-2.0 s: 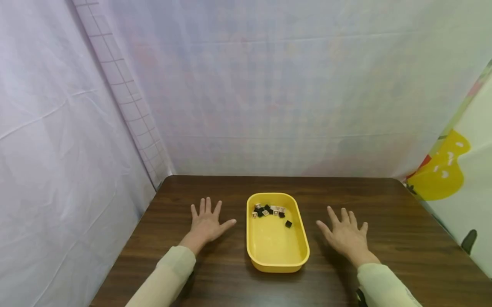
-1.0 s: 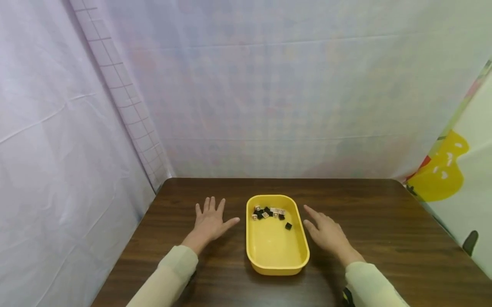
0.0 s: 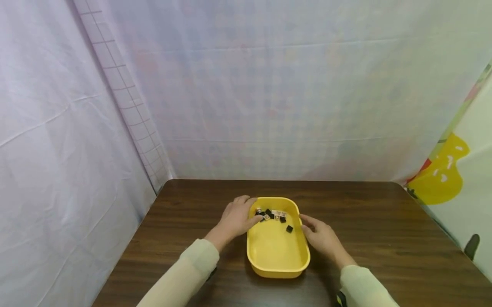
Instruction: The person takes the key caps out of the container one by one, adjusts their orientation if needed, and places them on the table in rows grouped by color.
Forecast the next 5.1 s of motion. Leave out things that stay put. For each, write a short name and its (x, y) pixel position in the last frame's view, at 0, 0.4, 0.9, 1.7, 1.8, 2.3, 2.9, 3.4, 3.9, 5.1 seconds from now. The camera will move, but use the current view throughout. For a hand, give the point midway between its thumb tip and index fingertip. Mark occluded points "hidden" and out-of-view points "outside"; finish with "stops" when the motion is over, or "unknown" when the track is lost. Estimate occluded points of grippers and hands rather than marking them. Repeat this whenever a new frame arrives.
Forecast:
black key cap: (289, 229) (289, 229) (289, 229) (289, 229) (292, 231) (290, 229) (283, 225) (283, 218) (274, 212) (230, 226)
left hand: (266, 205) (284, 213) (294, 220) (299, 229) (298, 230) (294, 229) (290, 224) (290, 220) (284, 211) (238, 225)

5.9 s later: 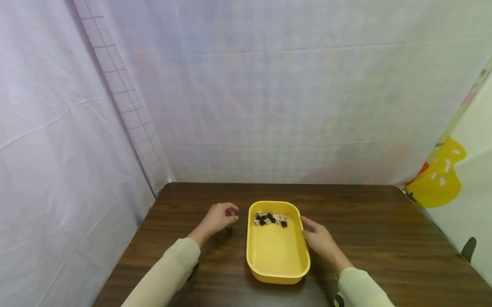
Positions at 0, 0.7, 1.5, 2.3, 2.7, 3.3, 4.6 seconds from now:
black key cap: (284, 224) (284, 224) (284, 224) (285, 229) (283, 225) (282, 217) (265, 208)
left hand: (246, 212) (279, 211) (292, 225) (291, 230) (291, 225) (290, 219) (273, 207)

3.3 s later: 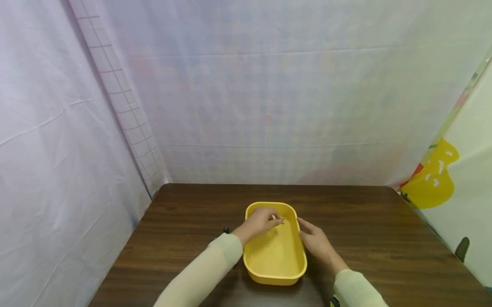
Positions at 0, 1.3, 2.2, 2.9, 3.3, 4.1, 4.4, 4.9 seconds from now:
black key cap: (278, 218) (261, 209) (218, 217) (220, 230) (220, 230) hidden hidden (219, 231)
left hand: (287, 220) (269, 208) (227, 217) (228, 229) (229, 228) (256, 208) (273, 209) (276, 219)

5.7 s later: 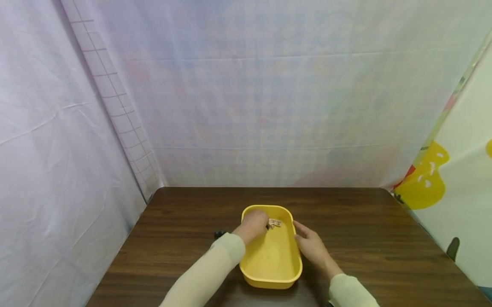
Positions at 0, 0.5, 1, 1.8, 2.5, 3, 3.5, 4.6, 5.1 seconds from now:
black key cap: (268, 227) (268, 226) (270, 223) (270, 223) (264, 219) (248, 210) (220, 214) (212, 233) (211, 233)
left hand: (270, 226) (271, 226) (277, 224) (276, 223) (274, 217) (257, 209) (229, 213) (220, 232) (221, 227)

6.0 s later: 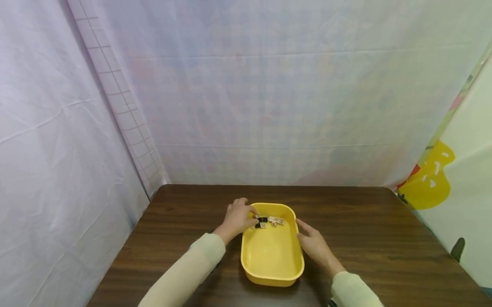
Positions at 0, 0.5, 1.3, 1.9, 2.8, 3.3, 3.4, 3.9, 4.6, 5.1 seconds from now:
black key cap: (258, 226) (260, 223) (265, 217) (266, 217) (249, 212) (229, 211) (224, 211) (207, 219) (208, 230) (208, 230)
left hand: (265, 217) (268, 222) (273, 217) (275, 217) (259, 211) (238, 209) (234, 210) (217, 218) (215, 229) (216, 230)

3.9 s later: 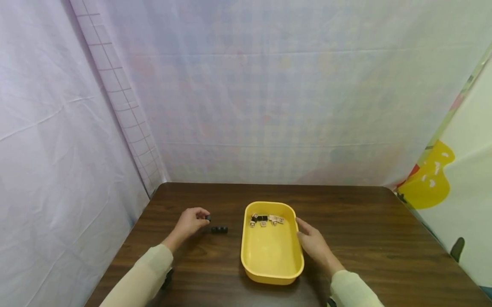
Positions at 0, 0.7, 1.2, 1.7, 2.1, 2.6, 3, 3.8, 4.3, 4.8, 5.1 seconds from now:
black key cap: (208, 217) (208, 228) stops
black key cap: (254, 219) (254, 219) (254, 219) (254, 219) (254, 219) hidden hidden hidden (260, 209) (243, 204) (227, 205)
left hand: (217, 217) (215, 227) (217, 228) (221, 216) (247, 210) (264, 213) (263, 214) (267, 219) (270, 209) (254, 203) (237, 205)

